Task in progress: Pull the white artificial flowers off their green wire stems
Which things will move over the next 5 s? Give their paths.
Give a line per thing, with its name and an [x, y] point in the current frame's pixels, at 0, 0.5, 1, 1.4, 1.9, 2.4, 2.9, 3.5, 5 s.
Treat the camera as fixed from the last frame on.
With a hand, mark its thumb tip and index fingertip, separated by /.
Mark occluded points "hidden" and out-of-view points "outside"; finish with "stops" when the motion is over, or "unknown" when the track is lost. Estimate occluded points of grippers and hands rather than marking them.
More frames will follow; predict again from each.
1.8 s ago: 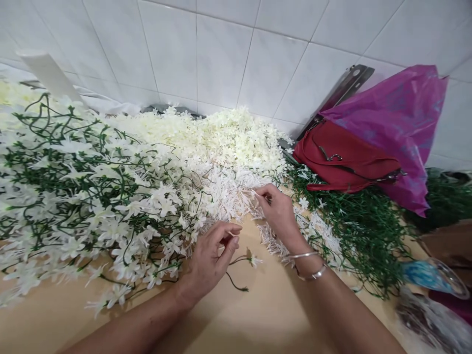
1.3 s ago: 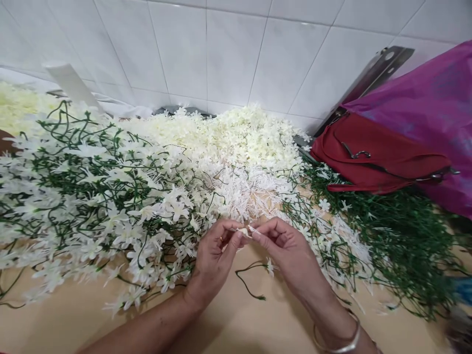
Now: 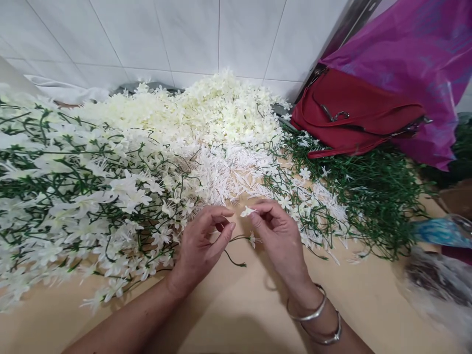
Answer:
forked green wire stem with a white flower: [234, 250] [234, 250] [248, 263] [223, 251] [227, 253] [226, 251] [226, 254] [228, 262] [230, 261]
small white artificial flower: [247, 211] [268, 204] [244, 195] [244, 215] [239, 231] [242, 226] [233, 235] [230, 236] [235, 237]
left hand: [231, 224]/[234, 218] [241, 268]/[240, 271] [234, 261]/[236, 267] [221, 233]/[220, 234] [224, 231]/[223, 235] [224, 230]/[224, 231] [226, 235]/[226, 238] [227, 235]/[228, 243] [229, 237]/[232, 248]
right hand: [250, 213]/[250, 213] [269, 203]/[270, 206] [250, 203]/[245, 206] [246, 214]/[246, 215] [239, 228]/[239, 229] [240, 225]/[241, 225] [233, 231]/[234, 234] [227, 231]/[236, 238] [232, 234]/[237, 234]

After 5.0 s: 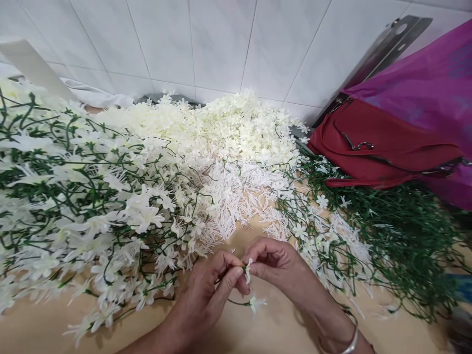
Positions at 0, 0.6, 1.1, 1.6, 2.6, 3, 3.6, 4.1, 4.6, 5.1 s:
forked green wire stem with a white flower: [237, 297] [237, 293] [244, 307] [156, 290] hidden hidden hidden hidden hidden hidden
small white artificial flower: [248, 270] [244, 271] [252, 288] [158, 285] hidden hidden hidden hidden hidden hidden
forked green wire stem: hidden hidden hidden hidden [290, 212] [275, 229] [256, 253] [264, 276] [256, 289] [252, 288]
left hand: [240, 268]/[242, 282] [238, 269]/[239, 282] [237, 284]/[240, 292] [133, 298]/[148, 287] unknown
right hand: [247, 268]/[250, 267] [243, 267]/[249, 269] [261, 244]/[260, 244] [292, 216]/[294, 208] [296, 226]/[289, 221] [286, 235]/[278, 229] [269, 240]/[262, 238] [279, 228]/[273, 225] [247, 193]/[240, 197] [253, 198]/[247, 198]

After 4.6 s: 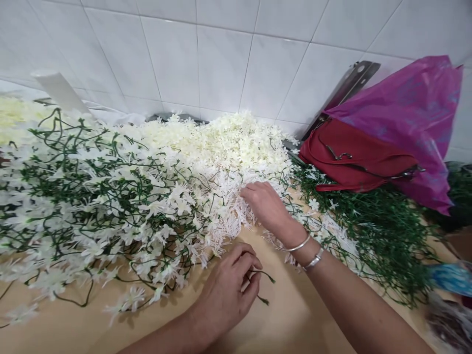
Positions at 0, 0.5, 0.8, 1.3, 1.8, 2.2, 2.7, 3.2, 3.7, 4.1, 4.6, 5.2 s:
small white artificial flower: hidden hidden [255, 216] [243, 242] [246, 240] [245, 225] [251, 223] [260, 230] stops
left hand: [252, 274]/[260, 274] [249, 262]/[256, 260] [242, 246]/[244, 233] [242, 239]/[242, 242] [250, 238]/[243, 240] [254, 223]/[245, 224] [252, 227]/[249, 221] [260, 237]/[259, 225] [263, 236]/[262, 228] [261, 233]/[258, 230] [259, 238]/[259, 225] [261, 236]/[261, 232]
right hand: [248, 198]/[242, 202] [254, 202]/[248, 202] [258, 214]/[253, 217] [267, 220]/[263, 219] [272, 220]/[269, 224] [270, 221]/[274, 221] [260, 230]/[261, 230] [265, 230]/[272, 232] [262, 232]/[271, 227] [264, 227]/[261, 228] [264, 228]/[266, 231] [262, 229]/[263, 232]

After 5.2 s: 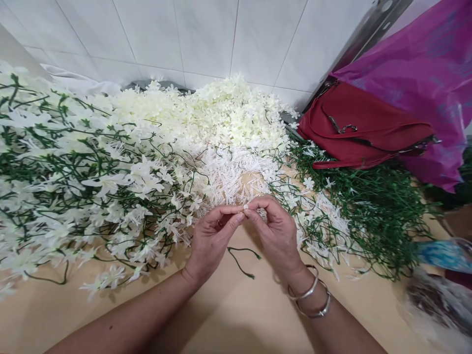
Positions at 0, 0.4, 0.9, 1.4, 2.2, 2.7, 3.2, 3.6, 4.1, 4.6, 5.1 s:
forked green wire stem: [240, 259] [240, 259] [240, 259] [251, 267] [245, 240] [237, 233] [237, 236] [234, 237] [236, 237] [234, 234] [233, 227]
small white artificial flower: [246, 207] [242, 210] [245, 207] [278, 193] [258, 202] [246, 219] [242, 221] [238, 221] [242, 222] [239, 220] [240, 212]
left hand: [245, 216]/[245, 213] [243, 214]/[240, 214] [239, 215]/[240, 212] [250, 275]/[252, 270] [237, 223]/[239, 226] [238, 217]/[237, 219] [238, 219]/[237, 224] [237, 219]/[235, 225] [241, 221]/[238, 221] [240, 219]/[238, 225] [237, 214]/[236, 216]
right hand: [248, 209]/[249, 212] [246, 211]/[245, 213] [250, 209]/[250, 211] [281, 191]/[283, 192] [258, 201]/[260, 199] [246, 217]/[248, 219] [242, 216]/[244, 217] [237, 216]/[241, 219] [241, 219]/[243, 216] [238, 217]/[244, 221] [247, 211]/[243, 204]

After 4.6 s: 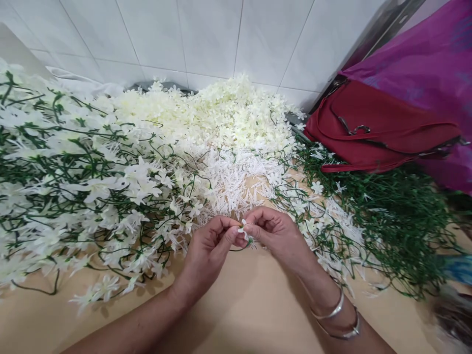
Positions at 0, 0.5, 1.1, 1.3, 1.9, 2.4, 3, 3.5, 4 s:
forked green wire stem: [237, 244] [237, 236] [238, 243] [237, 243] [247, 291] [239, 287] stops
small white artificial flower: [243, 228] [245, 218] [243, 229] [241, 227] [263, 275] stops
left hand: [244, 227]/[241, 232] [240, 220]/[239, 222] [239, 227]/[239, 234] [240, 226]/[240, 232] [256, 265]/[251, 274] [243, 245]/[251, 244] [250, 250]/[243, 206] [196, 225]/[224, 182] [218, 219]/[225, 192]
right hand: [242, 224]/[248, 228] [251, 217]/[247, 210] [241, 227]/[247, 229] [240, 226]/[246, 227] [262, 206]/[259, 211] [262, 205]/[259, 211] [277, 198]/[271, 196] [279, 195]/[275, 193] [273, 199]/[264, 196]

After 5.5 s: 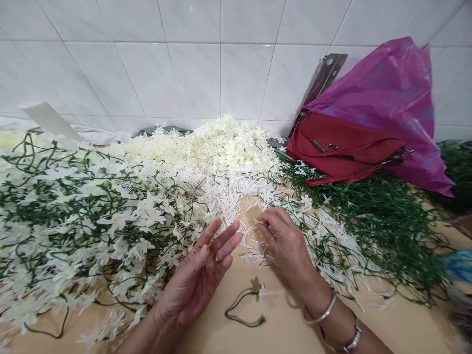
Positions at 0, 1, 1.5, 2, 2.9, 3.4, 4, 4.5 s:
small white artificial flower: hidden hidden hidden [249, 175] [238, 233] [239, 229] [247, 230] [253, 228]
left hand: [212, 244]/[218, 221] [249, 204]/[248, 186] [231, 176]/[242, 163] [251, 177]/[250, 179] [240, 233]/[233, 228] [243, 234]/[235, 228] [246, 238]/[244, 238] [256, 270]/[258, 271]
right hand: [261, 221]/[256, 225] [263, 221]/[255, 223] [265, 219]/[255, 220] [266, 221]/[256, 220] [262, 219]/[256, 219] [247, 233]/[245, 238] [248, 233]/[250, 226] [256, 227]/[258, 229]

